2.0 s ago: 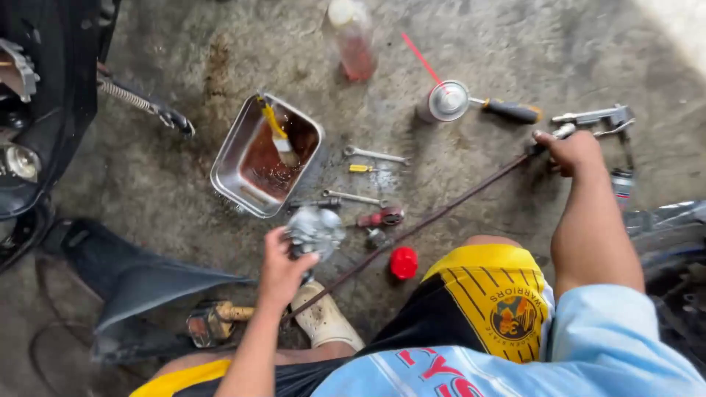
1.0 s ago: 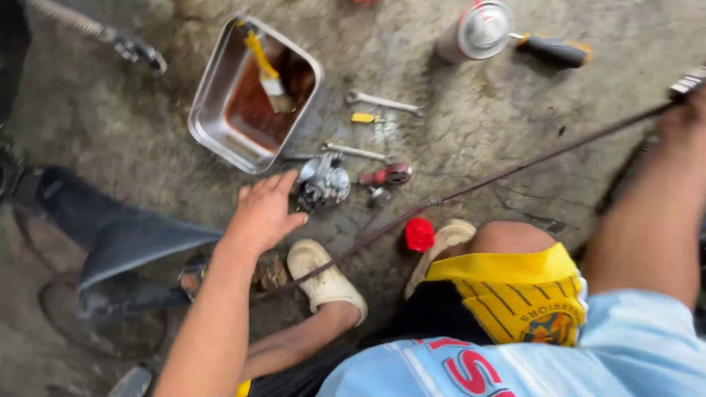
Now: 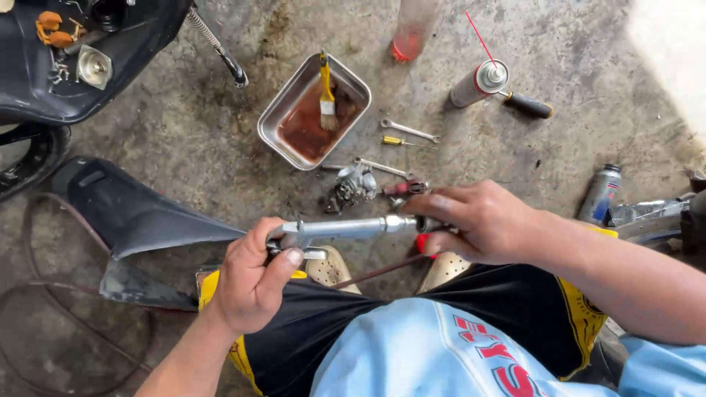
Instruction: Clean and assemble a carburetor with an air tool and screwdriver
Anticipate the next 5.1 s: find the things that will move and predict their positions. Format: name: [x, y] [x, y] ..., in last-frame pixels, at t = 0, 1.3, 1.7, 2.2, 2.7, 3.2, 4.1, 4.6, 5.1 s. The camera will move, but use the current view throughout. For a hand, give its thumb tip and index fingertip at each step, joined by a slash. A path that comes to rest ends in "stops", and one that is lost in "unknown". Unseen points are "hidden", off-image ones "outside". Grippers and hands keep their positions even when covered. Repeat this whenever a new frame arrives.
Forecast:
silver carburetor body: [352, 187] [352, 187] [355, 188] [346, 162] [292, 138] stops
silver air blow gun: [325, 230] [486, 154] [544, 171] [474, 157] [368, 189] stops
dark red air hose: [381, 270] [422, 267] [419, 259] [402, 262] [387, 268] [389, 267] [394, 278] stops
left hand: [296, 252]/[298, 239] [361, 189]/[353, 148] [357, 210]/[337, 170] [354, 183]/[332, 154] [332, 165]/[262, 140] [326, 168]/[256, 143] [318, 168]/[250, 132] stops
right hand: [426, 246]/[407, 208] [502, 191]/[474, 172] [562, 195]/[505, 170] [453, 180]/[429, 150] [375, 205]/[364, 177] [366, 205]/[356, 177] [360, 206]/[361, 184] [360, 210]/[362, 186] [359, 207]/[357, 180]

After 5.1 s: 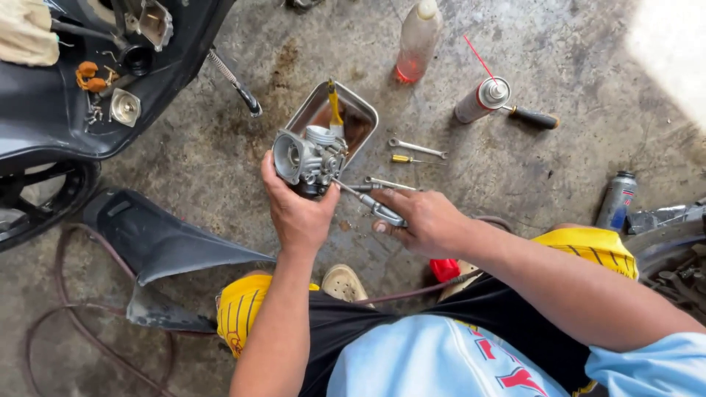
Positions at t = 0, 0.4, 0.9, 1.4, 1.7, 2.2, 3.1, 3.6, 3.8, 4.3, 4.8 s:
silver carburetor body: [310, 159] [308, 155] [305, 154] [304, 154] [305, 152] [307, 153] [249, 195] [196, 232] [181, 242] [153, 261] [179, 261]
silver air blow gun: [379, 210] [380, 204] [376, 205] [375, 206] [375, 202] [418, 189] [412, 114] [396, 119] [389, 121] [369, 127] [369, 127]
dark red air hose: [410, 293] [407, 291] [403, 289] [398, 293] [400, 291] [404, 288] [159, 319] [210, 344] stops
left hand: [333, 186]/[269, 154] [332, 182]/[267, 150] [330, 180]/[265, 147] [330, 180]/[266, 145] [331, 178]/[264, 146] [336, 177]/[276, 148] [209, 230]/[244, 178] unknown
right hand: [373, 223]/[370, 197] [372, 219]/[370, 192] [370, 219]/[367, 192] [370, 218]/[370, 195] [370, 216]/[367, 190] [406, 201]/[390, 173] [414, 112]/[429, 100] [120, 53]/[120, 67] [130, 56]/[134, 63] [139, 87]/[139, 85] [124, 89]/[127, 87]

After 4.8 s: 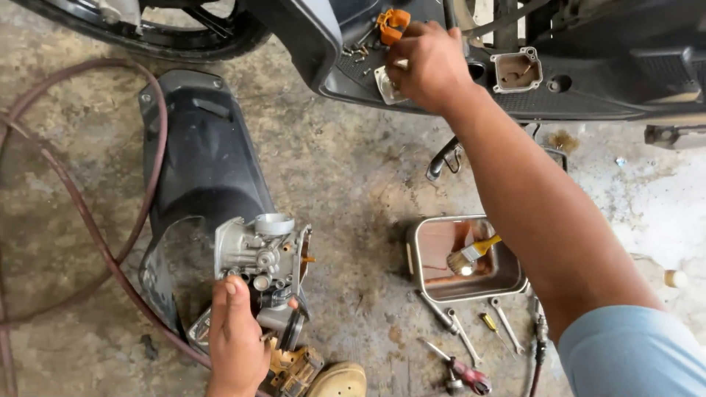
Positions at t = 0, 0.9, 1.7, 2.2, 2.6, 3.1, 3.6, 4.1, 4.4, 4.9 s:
silver carburetor body: [263, 261] [324, 333] [334, 346] [341, 342] [339, 339] [358, 333] [322, 333] [377, 331] [374, 350] [372, 355]
small yellow screwdriver: [489, 323] hidden hidden hidden hidden hidden [491, 317] outside outside outside
small carburetor screw: [399, 64] [367, 382] [359, 392] [364, 388] [367, 378] hidden hidden hidden hidden hidden
left hand: [230, 279]/[253, 270] [300, 370]/[270, 314] [326, 383]/[286, 330] [333, 380]/[292, 328] [332, 377]/[292, 326] [344, 359]/[309, 317] [309, 361]/[300, 328] [364, 349]/[338, 308] [358, 367]/[349, 324] [357, 371]/[341, 328]
right hand: [390, 66]/[392, 67] [386, 396]/[381, 395] [368, 396]/[370, 388] [371, 393]/[375, 385] [367, 385]/[371, 368] [387, 377]/[388, 360] [502, 333]/[496, 316] outside/[563, 396] outside outside

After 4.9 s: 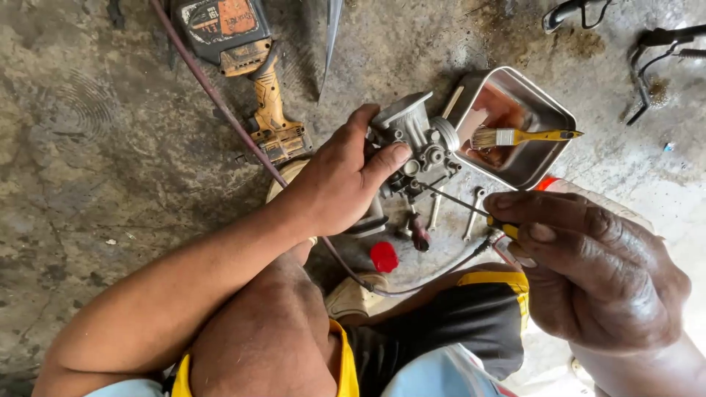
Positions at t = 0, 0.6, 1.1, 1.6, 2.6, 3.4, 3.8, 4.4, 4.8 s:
silver carburetor body: [413, 147] [408, 155] [404, 153] [401, 148] [522, 352] outside outside outside [486, 385]
small yellow screwdriver: [505, 227] [475, 215] [448, 198] [531, 267] outside outside outside outside hidden
left hand: [402, 146]/[382, 108] [400, 154]/[374, 114] [398, 148]/[374, 114] [394, 141]/[382, 131] outside/[473, 253] outside/[521, 371] outside/[517, 355] outside/[495, 309] outside/[490, 315]
right hand: [524, 244]/[528, 235] [499, 248]/[488, 219] [459, 217]/[456, 199] [471, 214]/[478, 198] outside outside outside outside outside

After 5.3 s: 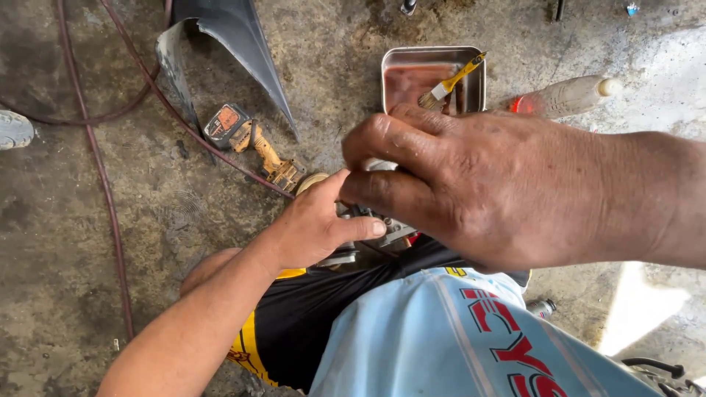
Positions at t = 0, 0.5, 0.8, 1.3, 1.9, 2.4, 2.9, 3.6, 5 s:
silver carburetor body: [381, 224] [367, 231] [369, 233] [370, 229] [373, 225] [368, 220] [364, 218] [360, 184] [359, 172]
left hand: [379, 226]/[376, 179] [380, 228]/[382, 166] [379, 223]/[377, 165] [378, 221]/[366, 156] [377, 222]/[378, 157] [377, 220]/[368, 175] [372, 219]/[365, 180] [370, 214]/[366, 143] [370, 212]/[364, 136]
right hand: [398, 203]/[353, 189] [395, 209]/[372, 199] [401, 207]/[380, 198] [403, 203]/[372, 182] [393, 194]/[367, 178] [392, 193]/[350, 172] [386, 196]/[351, 172] [371, 204]/[366, 188] [368, 204]/[374, 190]

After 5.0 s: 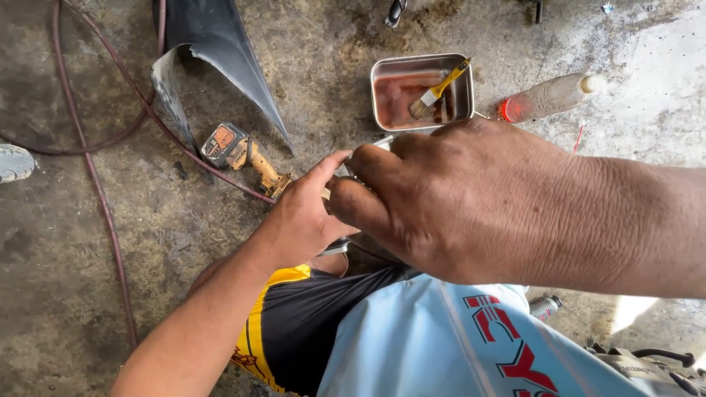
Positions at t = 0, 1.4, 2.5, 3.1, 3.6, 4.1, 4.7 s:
silver carburetor body: [353, 182] [352, 192] [363, 193] [363, 198] [377, 199] [372, 197] [377, 195]
left hand: [366, 220]/[356, 148] [353, 209]/[351, 145] [360, 224]/[361, 159] [364, 231]/[357, 158] [362, 229]/[368, 163] [365, 236]/[368, 164] [368, 236]/[370, 160]
right hand: [361, 212]/[366, 199] [378, 214]/[375, 213] [381, 252]/[370, 235] [374, 266]/[420, 265] [401, 272]/[432, 268] [371, 238]/[387, 235] [351, 291]/[397, 289]

